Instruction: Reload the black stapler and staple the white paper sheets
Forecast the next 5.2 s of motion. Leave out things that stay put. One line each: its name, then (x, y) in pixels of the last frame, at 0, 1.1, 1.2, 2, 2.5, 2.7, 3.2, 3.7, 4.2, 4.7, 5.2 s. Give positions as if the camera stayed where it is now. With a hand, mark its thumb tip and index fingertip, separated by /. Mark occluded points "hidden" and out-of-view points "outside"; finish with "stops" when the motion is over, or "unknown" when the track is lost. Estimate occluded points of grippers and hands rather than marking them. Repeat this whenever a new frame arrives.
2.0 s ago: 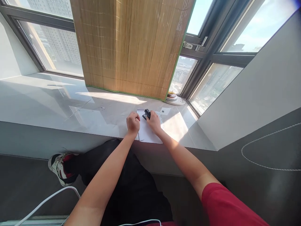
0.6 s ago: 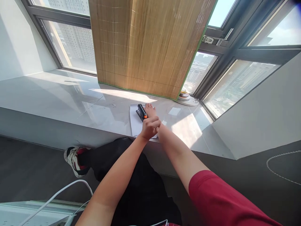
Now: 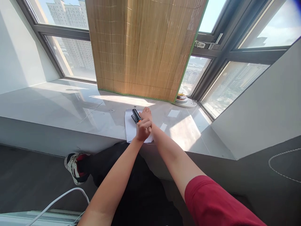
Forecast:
black stapler: (136, 116) (154, 120) (154, 119) (154, 121) (155, 121) (154, 121) (155, 121) (154, 119) stops
white paper sheets: (136, 127) (157, 130) stops
left hand: (148, 126)/(148, 131) (148, 124)/(145, 119) (148, 124)/(145, 119) (150, 125)/(146, 120) (146, 117)/(145, 117) (137, 113)/(141, 112) (131, 115)/(138, 113) (132, 114)/(140, 113) (135, 115)/(141, 113) stops
right hand: (139, 113)/(143, 107) (157, 121)/(158, 121) (153, 124)/(157, 124) (161, 119)/(157, 118) (162, 116)/(160, 119) (162, 117)/(159, 118) (156, 123)/(156, 119) (159, 123)/(157, 123) (161, 122)/(158, 122) (161, 122)/(157, 123) (161, 121)/(160, 121)

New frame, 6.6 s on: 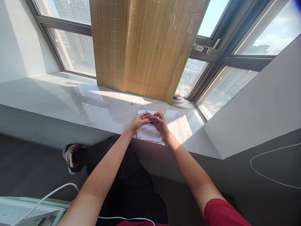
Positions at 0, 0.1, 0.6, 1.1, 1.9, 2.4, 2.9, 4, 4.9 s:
small metal staple strip: (132, 103) (132, 103) (132, 103) (132, 103) (132, 103) (132, 103) (132, 103) (144, 110) (138, 114)
short metal staple strip: hidden hidden hidden hidden (164, 113) (167, 113) (173, 113) (169, 112) (169, 112)
left hand: (150, 119)/(150, 114) (149, 118)/(149, 113) (145, 114)/(148, 112) (144, 113)/(148, 112) (142, 112)/(144, 111) (134, 109)/(135, 111) (132, 107)/(130, 109) (144, 109)/(145, 112) (141, 116)/(142, 114)
right hand: (151, 119)/(149, 119) (152, 119)/(149, 119) (154, 118)/(151, 118) (153, 118)/(151, 115) (163, 113)/(162, 112) (168, 112)/(168, 112) (172, 113)/(174, 112) (156, 118)/(155, 115) (158, 118)/(157, 116)

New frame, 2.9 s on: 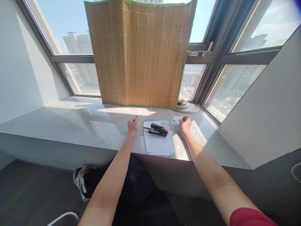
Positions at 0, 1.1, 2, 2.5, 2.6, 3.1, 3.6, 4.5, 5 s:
small metal staple strip: (136, 116) (149, 122) (143, 127) (143, 127) (143, 127) hidden hidden hidden hidden
left hand: (137, 120)/(135, 123) (149, 121)/(150, 124) (147, 128)/(148, 126) (147, 129)/(147, 127) (147, 128)/(147, 126) (146, 129)/(144, 125) (152, 132)/(150, 128) (150, 127)/(149, 125) (146, 127)/(147, 125)
right hand: (179, 120)/(181, 119) (163, 129)/(161, 125) (165, 129)/(164, 126) (165, 129)/(164, 126) (164, 132)/(162, 127) (164, 133)/(161, 128) (166, 133)/(162, 130) (162, 136)/(159, 131) (161, 136)/(160, 133)

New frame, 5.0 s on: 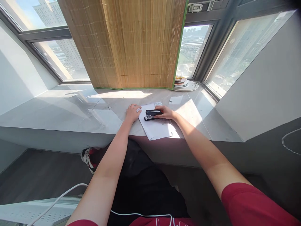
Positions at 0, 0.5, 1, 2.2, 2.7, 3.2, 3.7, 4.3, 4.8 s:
black stapler: (153, 114) (170, 116) (166, 115) (171, 119) (169, 119) (168, 119) (168, 119) stops
white paper sheets: (156, 122) (170, 124) (168, 123) (148, 119) (150, 117) stops
left hand: (140, 110)/(142, 108) (138, 109)/(141, 108) (143, 109)/(145, 108) (160, 127)/(162, 118) (165, 124)/(165, 116) (167, 126)/(165, 113) (169, 127)/(166, 113) (167, 124)/(166, 114) (166, 123)/(165, 114)
right hand: (154, 117)/(154, 115) (171, 120)/(173, 119) (162, 118)/(168, 117) (169, 119)/(166, 112) (168, 120)/(165, 112) (170, 119)/(164, 112) (169, 119)/(162, 114) stops

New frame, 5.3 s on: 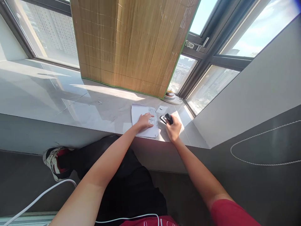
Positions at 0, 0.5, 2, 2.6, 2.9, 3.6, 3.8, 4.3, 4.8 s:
black stapler: (167, 119) (142, 111) (141, 114) (117, 110) (132, 112) (139, 113) stops
white paper sheets: (145, 122) (144, 123) (140, 119) (117, 118) (133, 120) (141, 123) stops
left hand: (152, 126)/(154, 117) (133, 110)/(134, 108) (146, 139)/(144, 132) (144, 120)/(138, 122) (141, 115)/(133, 121) (125, 111)/(120, 110) (127, 113)/(124, 110) (125, 108)/(129, 105) (123, 107)/(125, 105)
right hand: (167, 120)/(167, 116) (143, 112)/(143, 110) (142, 108)/(140, 104) (119, 103)/(124, 98) (134, 107)/(137, 102) (138, 114)/(140, 113) (140, 117)/(142, 118) (143, 114)/(142, 111) (147, 111)/(142, 110)

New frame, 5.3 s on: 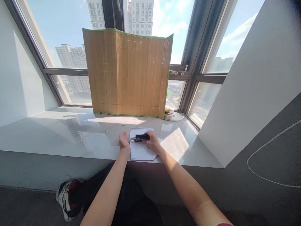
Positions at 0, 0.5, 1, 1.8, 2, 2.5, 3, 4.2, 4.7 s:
left hand: (120, 135)/(124, 130) (123, 133)/(129, 130) (127, 133)/(127, 129) (140, 136)/(137, 134) (142, 137)/(139, 136) (142, 137)/(139, 136) (124, 130)/(126, 134) (125, 136)/(129, 134) (128, 139)/(133, 139)
right hand: (144, 139)/(143, 136) (146, 139)/(141, 140) (146, 137)/(148, 134) (141, 139)/(139, 137) (141, 139)/(139, 136) (143, 138)/(141, 136) (161, 132)/(161, 133) unknown

